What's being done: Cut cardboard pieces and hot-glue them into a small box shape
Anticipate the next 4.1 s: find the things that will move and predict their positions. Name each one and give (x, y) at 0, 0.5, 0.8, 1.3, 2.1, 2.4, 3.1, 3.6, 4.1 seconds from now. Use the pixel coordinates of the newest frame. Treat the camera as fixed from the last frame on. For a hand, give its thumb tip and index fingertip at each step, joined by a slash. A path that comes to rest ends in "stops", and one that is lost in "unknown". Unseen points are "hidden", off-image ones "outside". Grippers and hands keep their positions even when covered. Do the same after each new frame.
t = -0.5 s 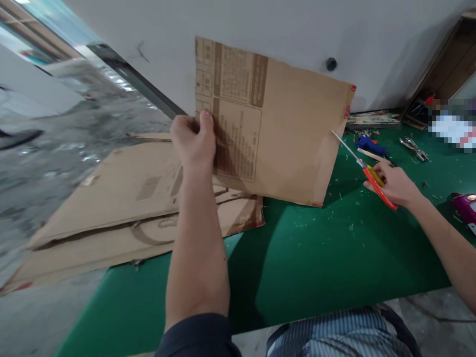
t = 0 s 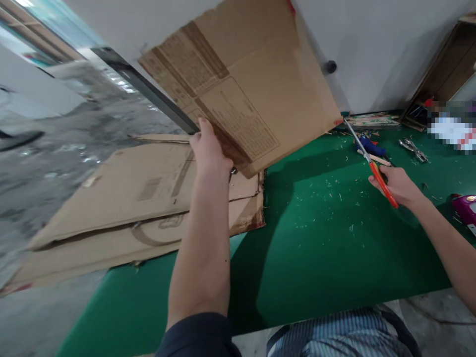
printed brown cardboard sheet: (249, 84) (294, 71) (298, 72) (279, 64) (278, 69) (274, 66) (290, 72) (294, 74) (296, 80)
scissors with orange and yellow handles: (371, 165) (366, 168) (366, 167) (365, 166) (361, 171) stops
left hand: (201, 117)/(212, 127) (262, 128)/(265, 127) (264, 129)/(265, 129) (252, 129)/(247, 129) (251, 130)/(248, 132) (250, 131)/(247, 130) (258, 132)/(255, 132) (262, 132)/(259, 132) (264, 137)/(259, 136)
right hand: (367, 179)/(383, 183) (364, 181)/(380, 184) (364, 182)/(380, 184) (364, 181)/(377, 184) (360, 185)/(372, 185) (361, 183)/(373, 185) stops

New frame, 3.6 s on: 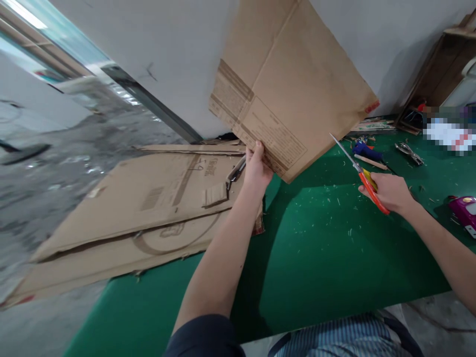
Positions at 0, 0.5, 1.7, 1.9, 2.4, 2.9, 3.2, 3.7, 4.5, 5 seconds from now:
printed brown cardboard sheet: (290, 84) (292, 90) (299, 90) (298, 87) (293, 87) (292, 81) (294, 77) (297, 80) (297, 80) (301, 75)
left hand: (261, 140)/(258, 140) (262, 145)/(258, 143) (263, 152)/(259, 148) (260, 148)/(256, 143) (257, 145)/(251, 143) (252, 141)/(247, 138) (251, 139)/(246, 136) (255, 141)/(248, 135) (264, 148)/(251, 137) (265, 147)/(248, 133)
right hand: (358, 186)/(373, 189) (356, 187)/(374, 190) (354, 194)/(367, 190) (356, 188)/(371, 192) (353, 184)/(369, 192) (356, 190)/(369, 191) (355, 192)/(365, 192) (354, 186)/(367, 190) (354, 189)/(367, 192) (356, 190)/(365, 195)

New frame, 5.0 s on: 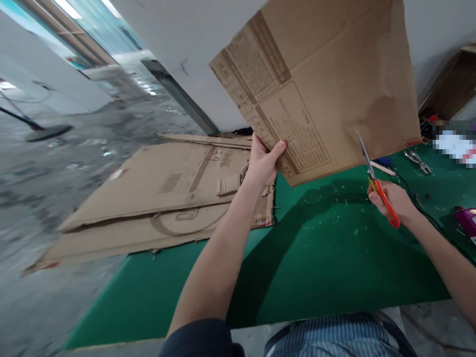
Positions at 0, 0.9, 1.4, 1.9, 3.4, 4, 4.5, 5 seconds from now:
printed brown cardboard sheet: (324, 81) (323, 84) (322, 79) (326, 89) (330, 84) (327, 88) (324, 103) (324, 93)
left hand: (284, 144)/(269, 130) (285, 143)/(271, 128) (284, 142)/(269, 119) (287, 144)/(274, 131) (291, 145)/(277, 120) (292, 145)/(279, 128) (289, 148)/(278, 138) (297, 157)/(293, 143)

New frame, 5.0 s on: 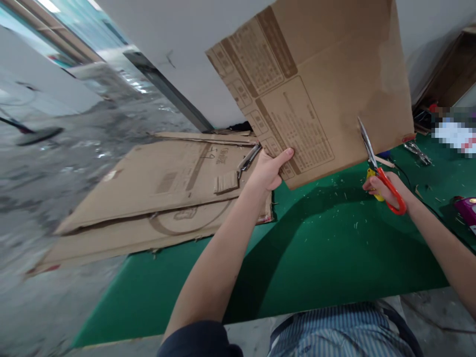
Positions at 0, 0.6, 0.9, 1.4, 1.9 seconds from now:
printed brown cardboard sheet: (320, 81) (319, 71) (316, 74) (318, 78) (317, 82)
right hand: (365, 177)/(366, 187) (370, 173)/(371, 188) (368, 173)/(370, 187) (361, 176)/(366, 169) (362, 175)/(363, 178)

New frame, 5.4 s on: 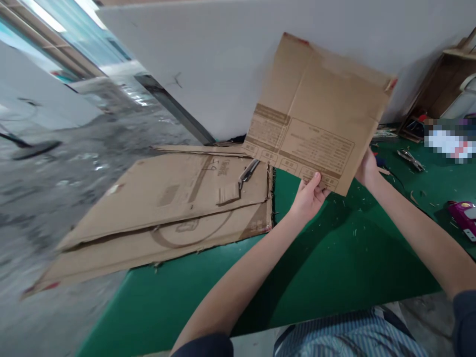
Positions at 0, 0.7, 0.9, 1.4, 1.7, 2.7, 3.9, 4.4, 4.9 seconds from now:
printed brown cardboard sheet: (321, 114) (338, 202) (337, 201) (333, 204) (334, 204) (337, 203) (332, 206) (335, 218) (320, 122)
slim metal utility knife: (247, 172) (255, 163) (251, 163) (250, 163) (250, 164) hidden (380, 179) (373, 186) (391, 190)
left hand: (320, 173)/(319, 172) (262, 171)/(260, 175) (257, 175)/(258, 176) (253, 175)/(246, 174) (251, 174)/(245, 172) unknown
right hand: (358, 144)/(342, 145) (371, 180)/(363, 169) (369, 179)/(360, 170) (365, 181)/(360, 179) (367, 180)/(361, 179) (370, 176)/(369, 167) (369, 182)/(375, 162) (363, 187)/(364, 169) (378, 187)/(378, 162)

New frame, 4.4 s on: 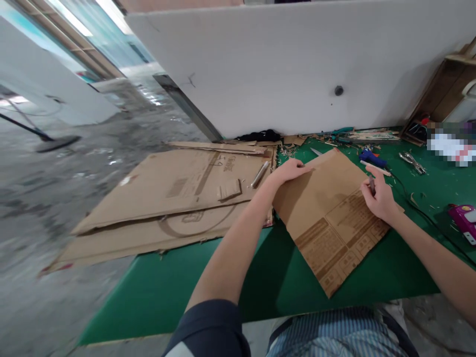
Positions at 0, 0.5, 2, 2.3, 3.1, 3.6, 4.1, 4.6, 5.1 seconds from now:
printed brown cardboard sheet: (335, 216) (322, 121) (336, 131) (328, 136) (336, 132) stops
slim metal utility knife: (372, 184) (389, 187) (345, 180) (356, 154) (343, 136) (343, 137) (339, 138) (339, 137) (333, 130)
left hand: (313, 168)/(302, 174) (268, 137)/(274, 139) (287, 144)/(284, 135) (291, 128)/(289, 124) (292, 121)/(288, 115) stops
right hand: (363, 186)/(364, 168) (377, 185)/(377, 161) (344, 182)/(344, 175) (359, 166)/(351, 145) (347, 151)/(338, 138) (348, 152)/(344, 145) (343, 155)/(342, 142) (352, 163)/(350, 142) (354, 171)/(340, 136)

